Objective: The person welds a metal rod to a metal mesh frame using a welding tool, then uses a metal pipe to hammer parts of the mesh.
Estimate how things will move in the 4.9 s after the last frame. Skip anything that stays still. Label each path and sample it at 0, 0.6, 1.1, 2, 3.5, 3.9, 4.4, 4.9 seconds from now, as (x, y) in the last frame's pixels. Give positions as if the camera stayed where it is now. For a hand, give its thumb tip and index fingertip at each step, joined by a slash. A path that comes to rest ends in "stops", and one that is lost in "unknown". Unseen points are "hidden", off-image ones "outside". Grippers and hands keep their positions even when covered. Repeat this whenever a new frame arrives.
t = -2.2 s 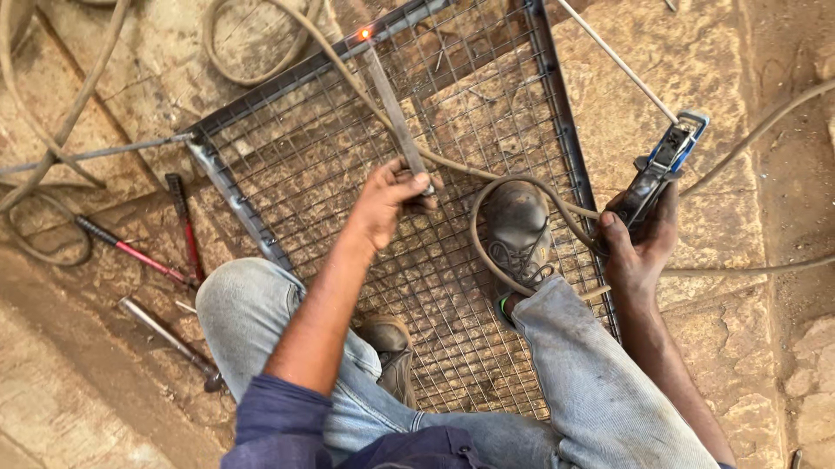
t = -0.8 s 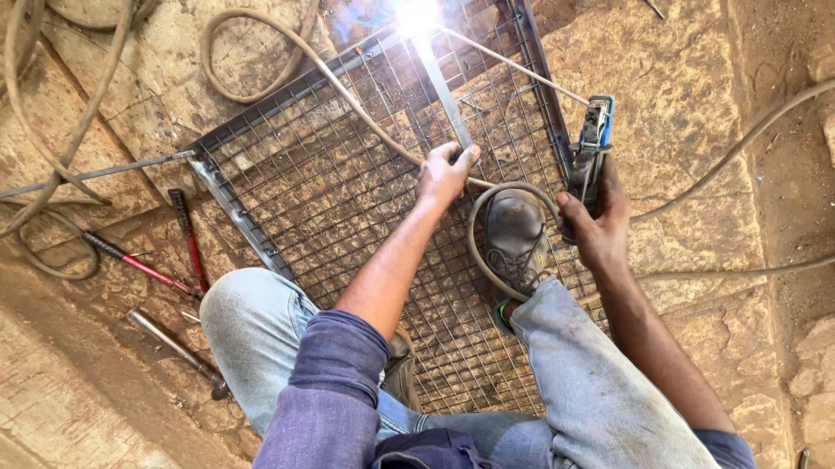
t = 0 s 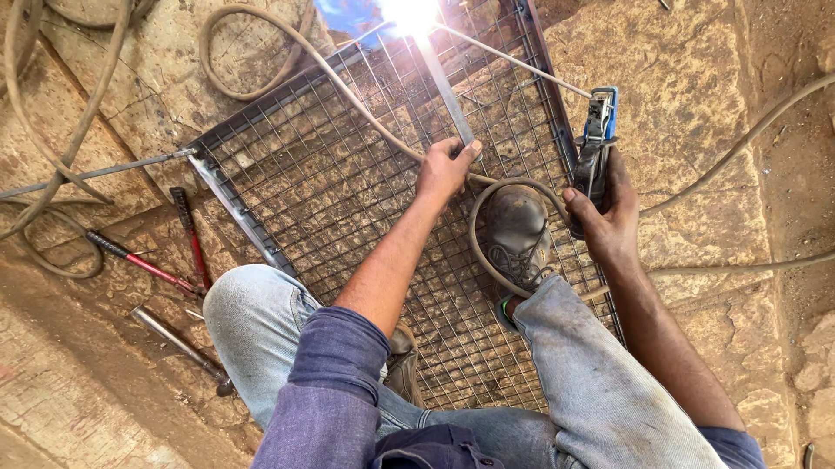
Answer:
blue and black welding electrode holder: (595, 154) (584, 150) (653, 139) (727, 170) (654, 138) (659, 140) (639, 132) (645, 146)
flat metal strip: (446, 91) (447, 90) (454, 91) (600, 71) (557, 54) (561, 56) (579, 66) (710, 102)
left hand: (479, 142)/(469, 158) (479, 147)/(471, 161) (479, 146)/(467, 150) (519, 123)/(524, 118) (524, 118)/(515, 104) (527, 118)/(520, 109) (526, 116)/(503, 95) (516, 116)/(506, 110)
right hand: (568, 194)/(612, 149) (556, 197)/(608, 135) (610, 185)/(657, 144) (682, 197)/(734, 157) (624, 170)/(662, 128) (627, 171)/(664, 129) (592, 182)/(638, 141) (618, 174)/(649, 139)

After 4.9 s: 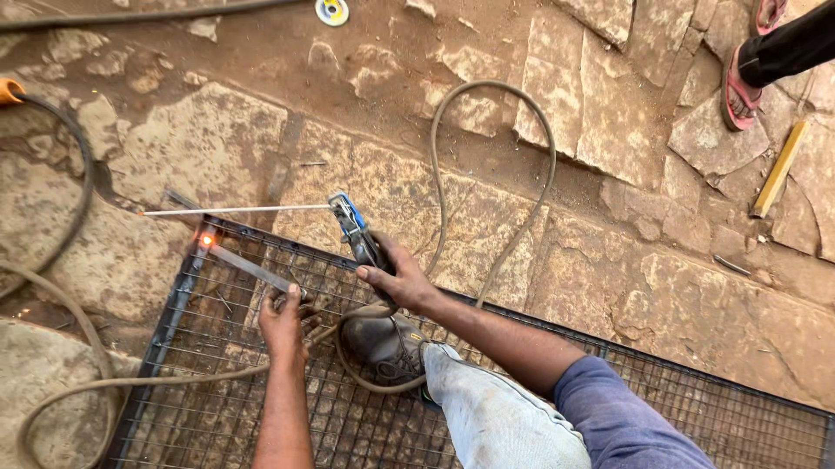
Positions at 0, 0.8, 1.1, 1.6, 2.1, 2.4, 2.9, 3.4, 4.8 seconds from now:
blue and black welding electrode holder: (361, 244) (372, 272) (377, 272) (334, 301) (350, 259) (350, 260) (350, 263) (335, 322) (303, 347)
flat metal strip: (254, 271) (240, 283) (228, 308) outside (213, 468) (234, 465) outside stops
long beige welding cable: (215, 378) (215, 378) (215, 378) (215, 378) (215, 378) (215, 378) (255, 374) (252, 333) (252, 333)
left hand: (294, 287)/(289, 287) (297, 279)/(285, 273) (291, 303)/(285, 293) outside/(221, 458) (280, 468)/(278, 465) (289, 455)/(271, 453) (228, 351)/(187, 359) (235, 422)/(232, 391) outside
right hand: (359, 274)/(366, 234) (368, 302)/(368, 270) (372, 303)/(363, 266) (332, 325)/(318, 294) (355, 291)/(341, 258) (392, 195)/(392, 171) (344, 283)/(342, 250) (335, 353)/(329, 318) (303, 373)/(311, 350)

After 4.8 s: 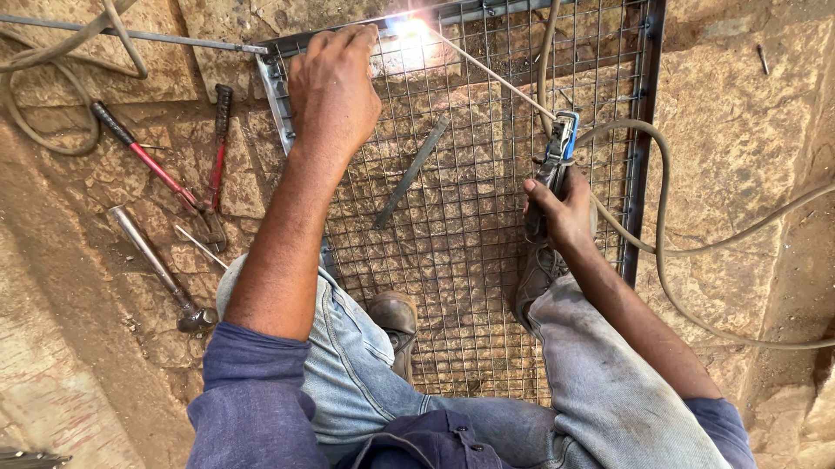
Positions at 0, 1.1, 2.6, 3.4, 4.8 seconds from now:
blue and black welding electrode holder: (553, 169) (552, 170) (500, 159) (498, 156) (445, 143)
left hand: (359, 76)/(362, 29) (359, 77)/(362, 33) (292, 72)/(288, 28) (300, 82)/(295, 31) (221, 81)/(211, 53)
right hand: (529, 183)/(546, 178) (527, 184)/(542, 174) (477, 182)/(494, 162) (473, 178)/(494, 158) (429, 172)/(444, 139)

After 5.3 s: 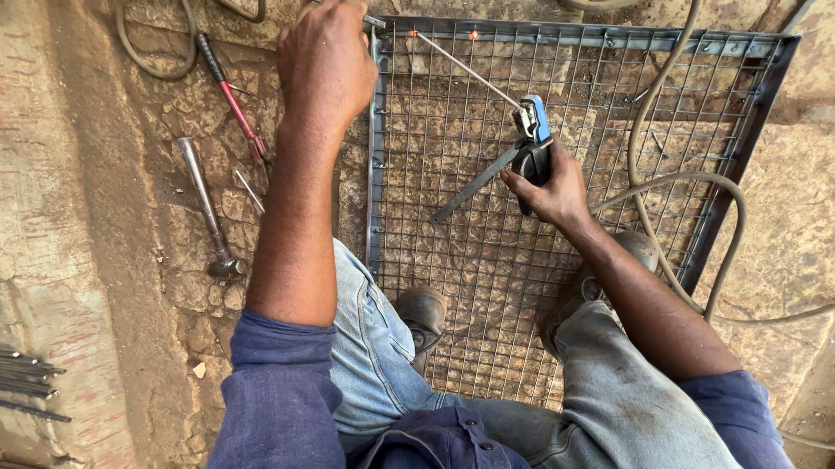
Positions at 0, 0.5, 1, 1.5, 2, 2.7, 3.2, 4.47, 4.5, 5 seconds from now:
blue and black welding electrode holder: (532, 150) (534, 150) (534, 148) (534, 147) (534, 147) (737, 252) (731, 331) (723, 353) (727, 351) outside
flat metal strip: (478, 181) (478, 181) (478, 181) (478, 181) (478, 181) (478, 181) (478, 181) (461, 174) (461, 175) (471, 158)
left hand: (355, 41)/(356, 15) (356, 43)/(358, 15) (353, 44)/(361, 12) (360, 42)/(362, 12) (354, 42)/(358, 17) (311, 24)/(308, 33) outside (471, 182)/(460, 172) (471, 186)/(459, 172) (488, 164)/(493, 154)
right hand: (512, 172)/(531, 147) (514, 172)/(532, 149) (510, 173)/(532, 150) (511, 170)/(532, 145) (511, 170)/(531, 144) (737, 264)/(727, 233) (751, 344)/(719, 313) (751, 364)/(738, 338) (755, 364)/(741, 336) outside

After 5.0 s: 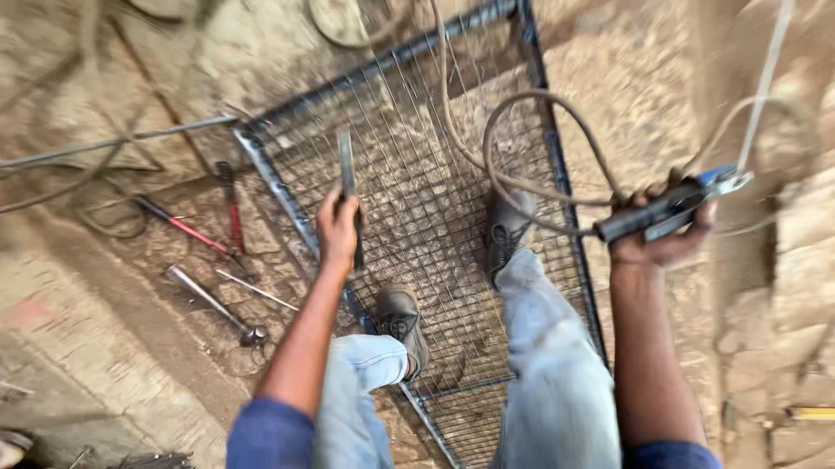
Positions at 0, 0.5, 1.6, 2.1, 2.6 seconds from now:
blue and black welding electrode holder: (672, 206) outside hidden hidden hidden
flat metal strip: (350, 195) outside outside hidden hidden
long beige welding cable: (459, 146) (459, 146) outside outside outside
left hand: (352, 202)/(357, 191) outside outside unknown
right hand: (712, 210)/(672, 181) outside unknown

